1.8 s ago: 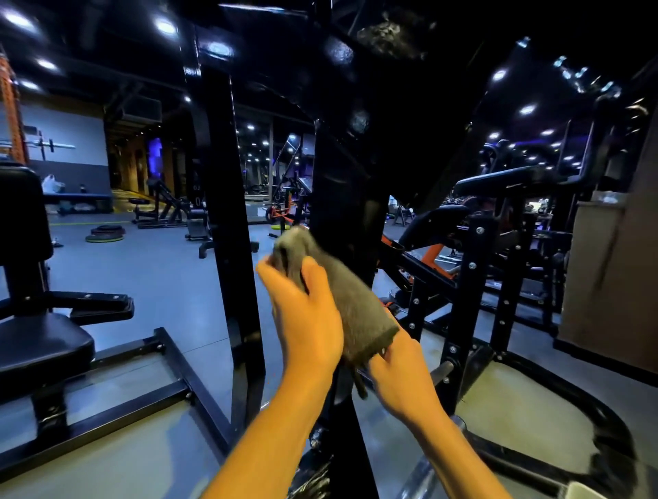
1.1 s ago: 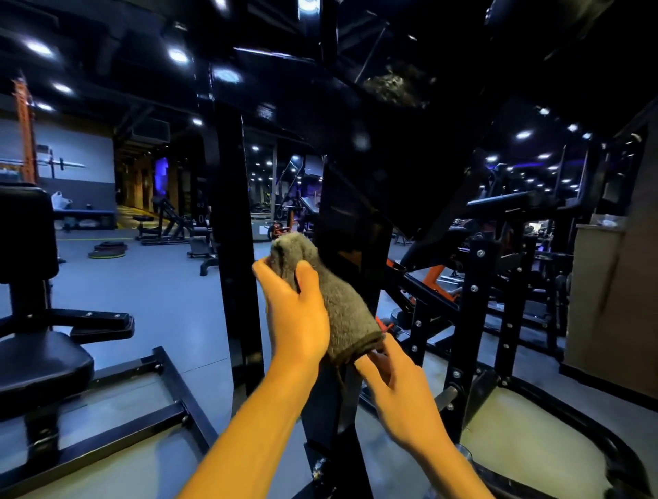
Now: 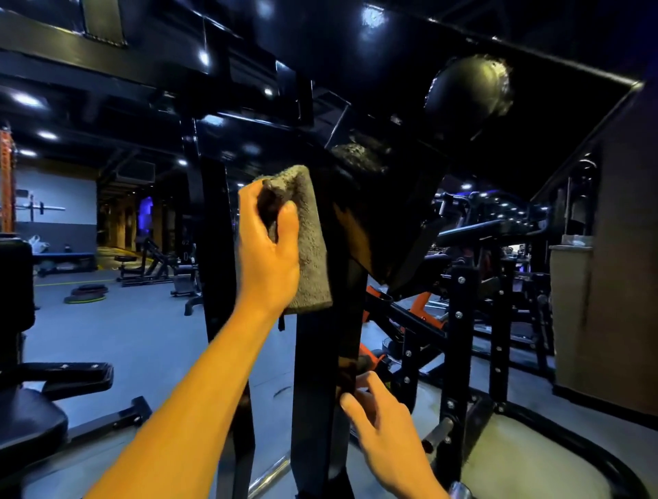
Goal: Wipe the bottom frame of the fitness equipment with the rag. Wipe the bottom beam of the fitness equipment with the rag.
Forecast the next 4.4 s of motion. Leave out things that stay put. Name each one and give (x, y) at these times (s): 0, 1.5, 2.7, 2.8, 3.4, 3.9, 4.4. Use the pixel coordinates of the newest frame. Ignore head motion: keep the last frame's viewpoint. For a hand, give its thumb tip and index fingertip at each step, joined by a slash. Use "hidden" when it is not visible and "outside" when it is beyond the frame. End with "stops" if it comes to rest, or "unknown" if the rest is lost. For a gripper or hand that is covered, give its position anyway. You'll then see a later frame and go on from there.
dark gray cleaning rag: (306, 237) (307, 238) outside outside outside outside outside
left hand: (291, 203)/(282, 183) (282, 211)/(275, 193) outside outside unknown
right hand: (342, 393)/(339, 379) (344, 393)/(341, 369) outside outside outside outside outside

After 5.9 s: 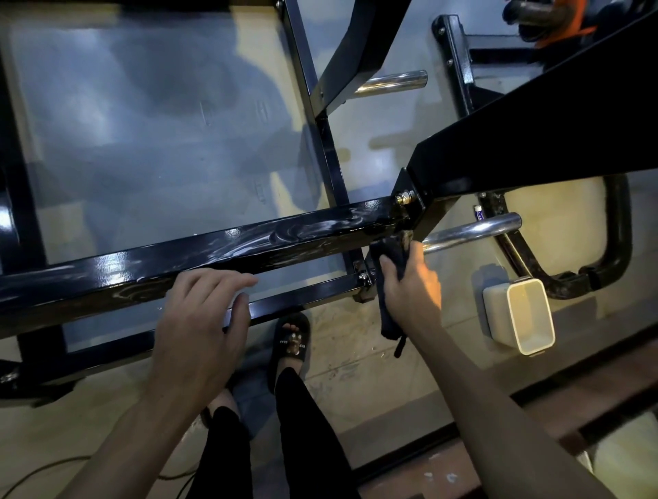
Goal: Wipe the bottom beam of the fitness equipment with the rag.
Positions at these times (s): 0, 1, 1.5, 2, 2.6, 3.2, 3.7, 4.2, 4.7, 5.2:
dark gray cleaning rag: (389, 265) (374, 268) (379, 273) (390, 194) (365, 190) (368, 189) (365, 193) (355, 195) (366, 188) (368, 191)
left hand: (242, 295)/(250, 281) (250, 289)/(257, 277) (238, 297)/(247, 284) (241, 301)/(250, 285) (216, 265)/(223, 250) (238, 259)/(212, 229) (225, 223)/(205, 213) (224, 221)/(202, 217) stops
right hand: (385, 257)/(396, 257) (402, 236)/(409, 248) (401, 243)/(407, 251) (388, 201)/(410, 180) (378, 203)/(379, 186) (381, 202)/(384, 185) (359, 193)/(375, 184) (352, 200)/(365, 185) (366, 193)/(380, 183) (373, 201)/(385, 183)

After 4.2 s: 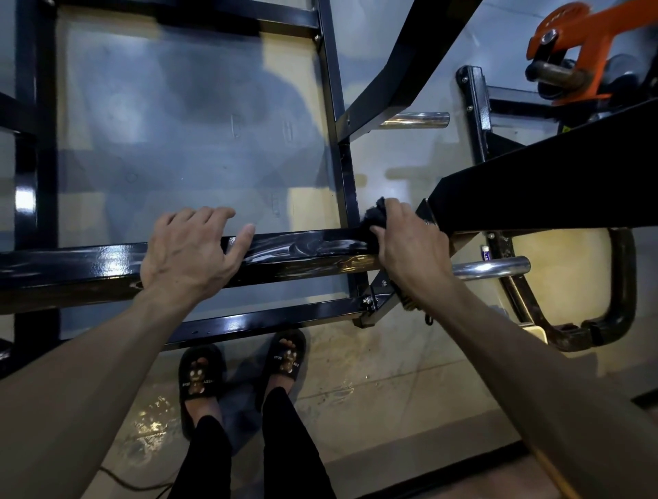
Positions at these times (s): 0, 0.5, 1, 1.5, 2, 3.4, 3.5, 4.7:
dark gray cleaning rag: (376, 218) (388, 213) (389, 216) (383, 219) (373, 218) (290, 236) (278, 236) (315, 240)
left hand: (249, 227)/(226, 220) (248, 227)/(225, 221) (248, 227)/(223, 221) (247, 227)/(224, 221) (248, 227)/(224, 222) (245, 226)/(224, 223) (242, 225)/(224, 223) (236, 222)/(223, 223)
right hand: (374, 222)/(387, 210) (387, 217)/(402, 210) (394, 226)/(406, 211) (387, 239)/(401, 221) (379, 227)/(394, 212) (284, 241)/(311, 218) (267, 243)/(291, 219) (311, 243)/(337, 222)

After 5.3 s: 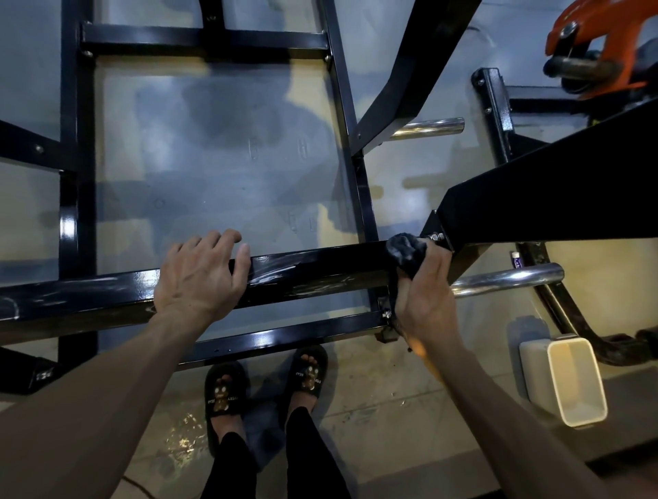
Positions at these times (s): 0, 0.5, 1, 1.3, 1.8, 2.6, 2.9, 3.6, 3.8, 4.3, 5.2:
dark gray cleaning rag: (405, 253) (341, 245) (291, 240) (330, 234) (322, 233) (269, 236) (312, 238) (279, 254) (209, 258) (190, 265) (301, 264)
left hand: (244, 244)/(233, 245) (243, 245)/(232, 248) (245, 246)/(234, 247) (246, 246)/(235, 247) (215, 247)/(215, 239) (168, 261)/(177, 250) (166, 256)/(175, 247) (167, 245)/(170, 250) (163, 245)/(168, 249) (157, 244)/(166, 246) (155, 246)/(167, 241)
right hand: (402, 269)/(417, 243) (341, 250)/(350, 228) (302, 249)/(305, 226) (340, 246)/(350, 224) (330, 241)/(334, 229) (282, 247)/(283, 223) (318, 243)/(327, 227) (291, 265)/(297, 242) (225, 271)/(226, 247) (208, 275)/(213, 248) (299, 273)/(321, 248)

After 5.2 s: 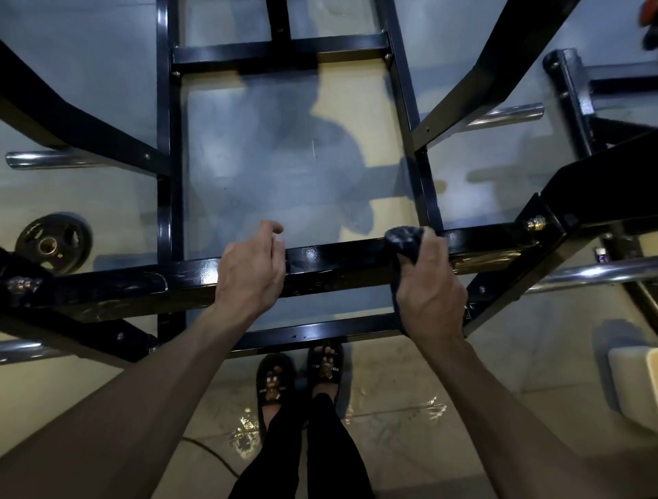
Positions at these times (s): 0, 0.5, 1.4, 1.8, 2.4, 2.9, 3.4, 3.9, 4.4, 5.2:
dark gray cleaning rag: (403, 247) (259, 259) (371, 225) (348, 222) (333, 240) (292, 230) (199, 247) (247, 254) (203, 251) (183, 267)
left hand: (280, 229)/(281, 227) (228, 223)/(230, 212) (193, 238)/(203, 227) (183, 239)/(195, 230) (165, 246)/(175, 235) (160, 242)/(171, 234) stops
right hand: (402, 256)/(423, 231) (266, 275)/(275, 243) (377, 228)/(383, 218) (358, 235)/(364, 218) (341, 239)/(355, 229) (302, 238)/(306, 218) (201, 256)/(212, 235) (249, 262)/(262, 245) (216, 256)/(220, 235) (191, 272)/(190, 253)

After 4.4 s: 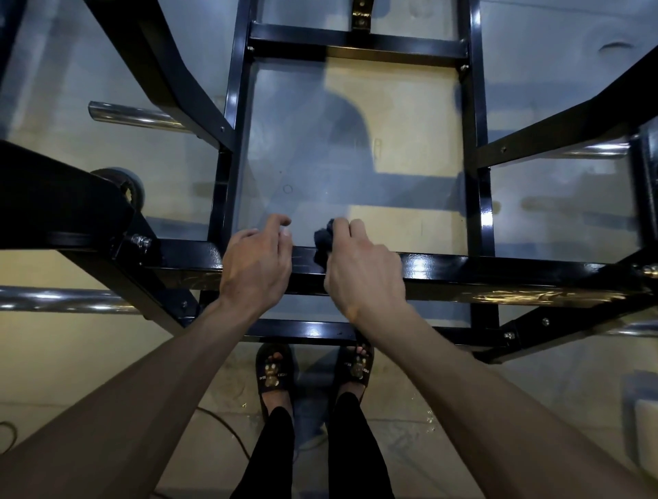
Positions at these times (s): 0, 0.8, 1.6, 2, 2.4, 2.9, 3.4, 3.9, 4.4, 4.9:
dark gray cleaning rag: (323, 242) (304, 255) (286, 255) (279, 255) (262, 256) (278, 257) (335, 263) (272, 232) (417, 235) (232, 223)
left hand: (285, 223)/(291, 216) (283, 224)/(289, 215) (225, 227)/(229, 211) (223, 224)/(227, 210) (220, 217)/(223, 205) (218, 216)/(222, 206) (209, 214)/(213, 201) (192, 224)/(197, 209) (171, 242)/(182, 227) (166, 242)/(177, 226)
right hand: (336, 249)/(340, 228) (313, 262)/(311, 242) (290, 253)/(290, 235) (286, 252)/(283, 234) (272, 257)/(269, 237) (280, 267)/(286, 249) (331, 265)/(352, 248) (276, 236)/(288, 219) (416, 236)/(429, 227) (243, 229)/(250, 210)

